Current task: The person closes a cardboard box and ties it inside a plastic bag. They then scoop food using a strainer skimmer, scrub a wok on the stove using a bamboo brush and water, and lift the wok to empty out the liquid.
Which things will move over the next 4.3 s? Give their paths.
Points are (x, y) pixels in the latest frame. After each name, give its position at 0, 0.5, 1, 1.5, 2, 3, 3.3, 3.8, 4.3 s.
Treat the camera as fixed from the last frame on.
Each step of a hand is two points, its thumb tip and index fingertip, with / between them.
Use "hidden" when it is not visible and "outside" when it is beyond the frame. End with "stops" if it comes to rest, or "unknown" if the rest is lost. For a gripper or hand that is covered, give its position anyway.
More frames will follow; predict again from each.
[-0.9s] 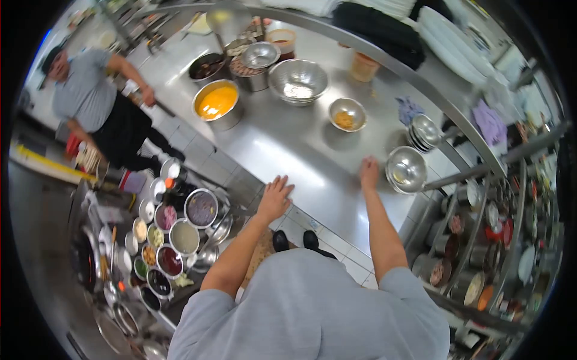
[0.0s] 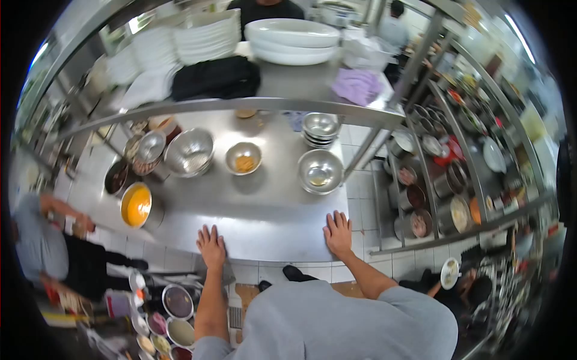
right hand: (327, 227)/(332, 213) (327, 227)/(332, 213) (327, 226)/(333, 213) (322, 229)/(323, 216) (259, 268)/(248, 257) (280, 299)/(264, 295) (314, 308)/(308, 298) (301, 307)/(290, 298) (295, 236)/(297, 221)

